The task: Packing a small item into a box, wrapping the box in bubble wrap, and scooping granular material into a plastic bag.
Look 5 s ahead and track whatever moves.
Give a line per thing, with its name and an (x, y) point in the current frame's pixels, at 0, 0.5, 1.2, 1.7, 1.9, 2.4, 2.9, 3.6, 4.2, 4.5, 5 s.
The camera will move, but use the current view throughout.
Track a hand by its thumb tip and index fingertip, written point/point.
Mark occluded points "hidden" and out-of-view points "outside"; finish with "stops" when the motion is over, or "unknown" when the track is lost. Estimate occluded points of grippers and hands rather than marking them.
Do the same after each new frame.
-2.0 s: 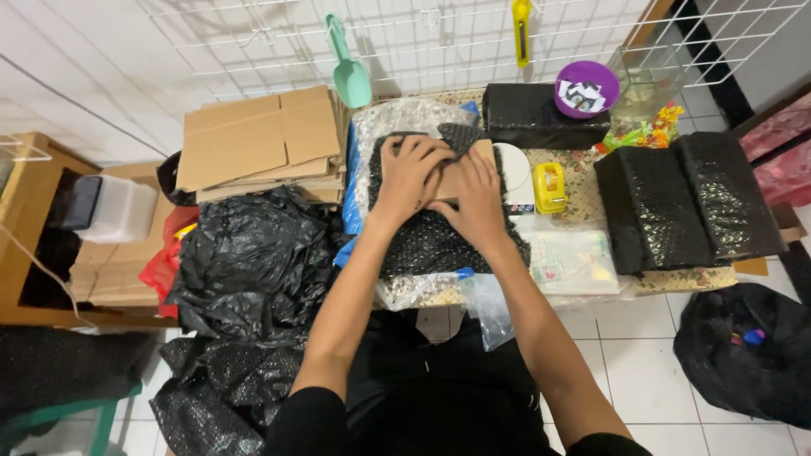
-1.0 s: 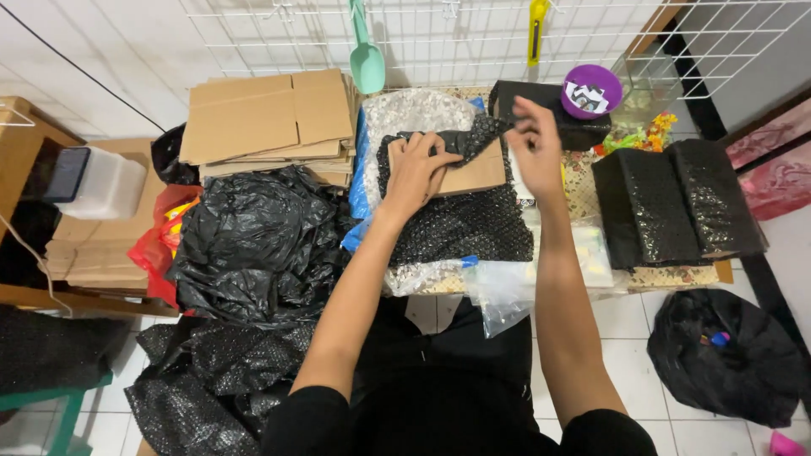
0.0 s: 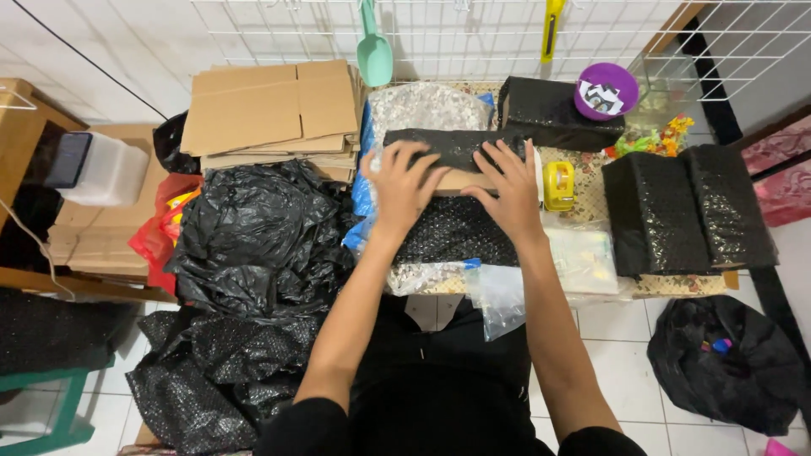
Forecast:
black bubble wrap sheet: (454, 206) (450, 208) (458, 205) (456, 204) (458, 196) (460, 171) (457, 200) stops
left hand: (448, 166)/(440, 158) (461, 191)/(468, 157) (464, 192)/(464, 183) (463, 193)/(464, 186) (462, 193)/(462, 184) (454, 188)/(458, 179) (453, 176)/(460, 176) (458, 169)/(459, 174) (463, 181)/(461, 180) (467, 180)/(461, 179) (473, 181)/(463, 176)
right hand: (460, 191)/(476, 154) (461, 188)/(472, 156) (470, 261)/(471, 247) (479, 256)/(478, 242) (481, 223)/(477, 221) (487, 196)/(474, 190) (469, 188)/(468, 183) (471, 180)/(471, 179) (475, 177)/(473, 178) (476, 174)/(474, 176) (478, 170)/(476, 175)

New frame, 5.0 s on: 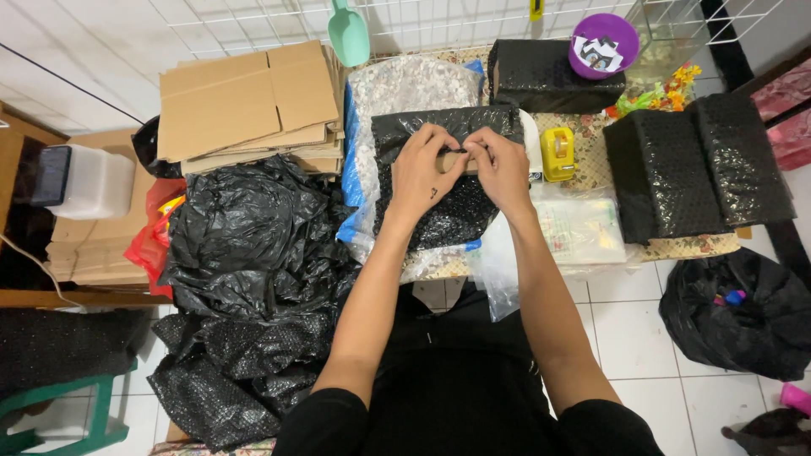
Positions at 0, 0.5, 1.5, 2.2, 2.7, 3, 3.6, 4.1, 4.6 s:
left hand: (464, 158)/(453, 154) (462, 149)/(456, 156) (447, 138)/(444, 148) (455, 148)/(451, 157) (447, 139)/(446, 148) (449, 138)/(448, 144) (461, 147)/(452, 144) (461, 156)/(462, 148) (461, 146)/(460, 162)

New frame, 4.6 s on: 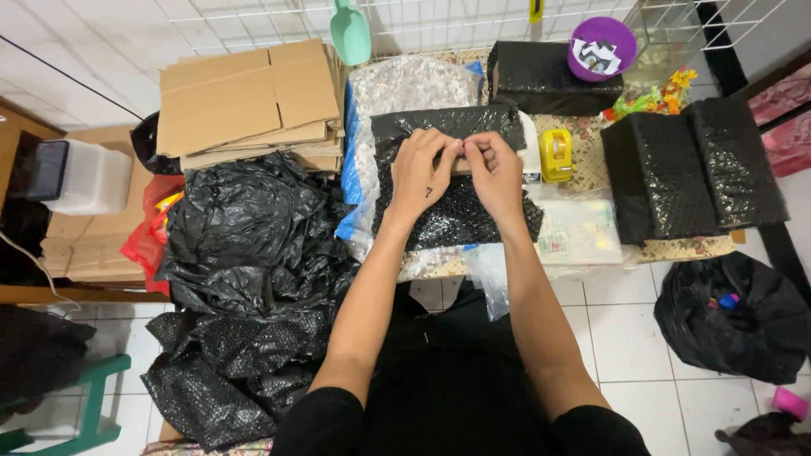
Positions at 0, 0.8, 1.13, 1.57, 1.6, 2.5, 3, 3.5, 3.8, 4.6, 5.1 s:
black bubble wrap sheet: (455, 184) (448, 184) (450, 182) (453, 182) (455, 182) (457, 179) (459, 180) (453, 176) (452, 154) (451, 138) (449, 135)
left hand: (460, 142)/(458, 158) (444, 139)/(450, 167) (446, 139)/(460, 153) (460, 151)/(469, 140) (459, 153)/(470, 138) (467, 168)/(467, 134) (470, 171)/(466, 142) (467, 168)/(463, 148) (479, 190)/(461, 155) (443, 138)/(437, 136) (461, 168)/(436, 137)
right hand: (470, 147)/(463, 145) (457, 147)/(453, 143) (480, 145)/(476, 144) (510, 132)/(511, 129) (498, 136)/(497, 134) (551, 113)/(551, 117) (516, 158)/(508, 154) (470, 219)/(468, 214) (470, 160)/(470, 155) (458, 147)/(467, 104) (461, 145)/(485, 112)

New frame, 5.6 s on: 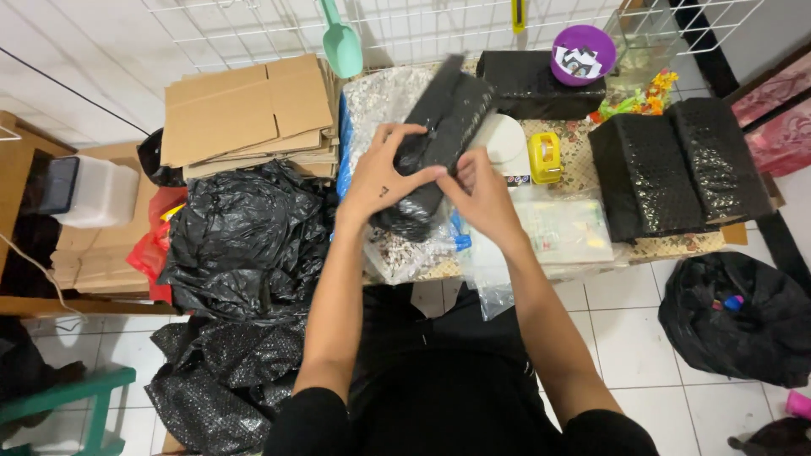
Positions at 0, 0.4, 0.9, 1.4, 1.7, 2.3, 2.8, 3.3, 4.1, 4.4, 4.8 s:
black bubble wrap sheet: (435, 147) (439, 170) (430, 169) (427, 167) (428, 169) (429, 168) (430, 172) (431, 170) (432, 168) (430, 168) (425, 168)
left hand: (443, 175)/(427, 132) (440, 197)/(433, 160) (424, 175)/(429, 165) (418, 167)/(422, 164) (421, 166)/(424, 166) (424, 172)/(425, 176) (439, 149)/(439, 146) (439, 149)/(437, 165) (445, 155)/(450, 161) (447, 155)/(448, 150) (465, 161)/(470, 153)
right hand: (436, 176)/(459, 170) (451, 174)/(452, 169) (440, 170)/(435, 165) (441, 163)/(433, 162) (434, 168)/(430, 161) (441, 154)/(440, 155) (450, 148)/(450, 151) (442, 150)/(441, 153) (454, 158)/(449, 157) (524, 144)/(522, 144) (580, 173)/(587, 160)

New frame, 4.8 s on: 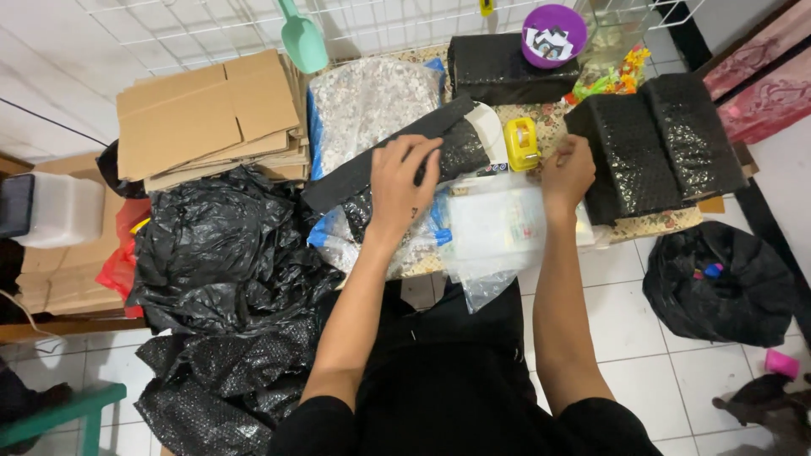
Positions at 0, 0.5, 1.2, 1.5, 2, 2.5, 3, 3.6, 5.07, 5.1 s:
left hand: (437, 151)/(442, 142) (510, 170)/(521, 140) (526, 129)/(538, 123) (526, 129)/(538, 123) (532, 135)/(537, 118) (528, 130)/(535, 122) (532, 127)/(534, 120) stops
right hand: (557, 154)/(562, 141) (528, 145)/(535, 146) (527, 144)/(532, 148) (528, 145)/(534, 144) (532, 153)/(536, 146) (532, 155)/(551, 138) (531, 154)/(547, 139) (528, 157)/(542, 144) (533, 158)/(552, 140) (533, 157)/(552, 140)

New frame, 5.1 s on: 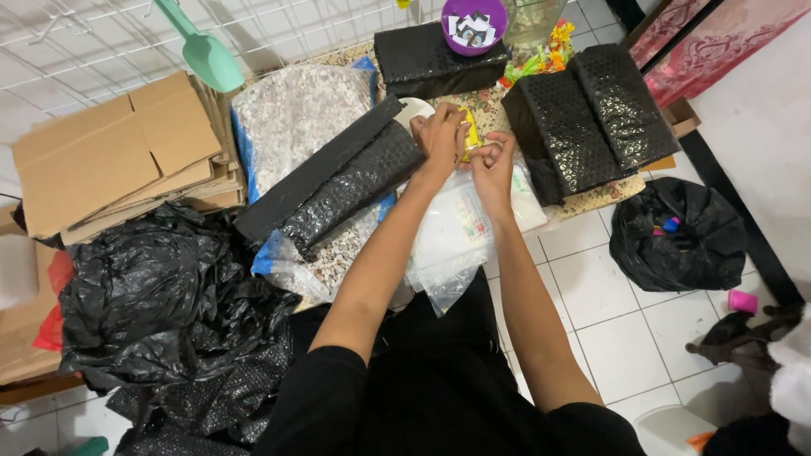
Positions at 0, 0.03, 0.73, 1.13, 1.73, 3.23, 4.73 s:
left hand: (473, 122)/(468, 114) (474, 124)/(469, 114) (472, 126)/(468, 114) (482, 152)/(480, 141) (420, 159)/(426, 155) (333, 184)/(331, 178) (321, 178)/(326, 184)
right hand: (474, 155)/(489, 136) (474, 155)/(489, 136) (483, 154)/(501, 136) (489, 144)/(508, 123) (431, 161)/(432, 148) (344, 189)/(347, 173) (340, 178)/(343, 179)

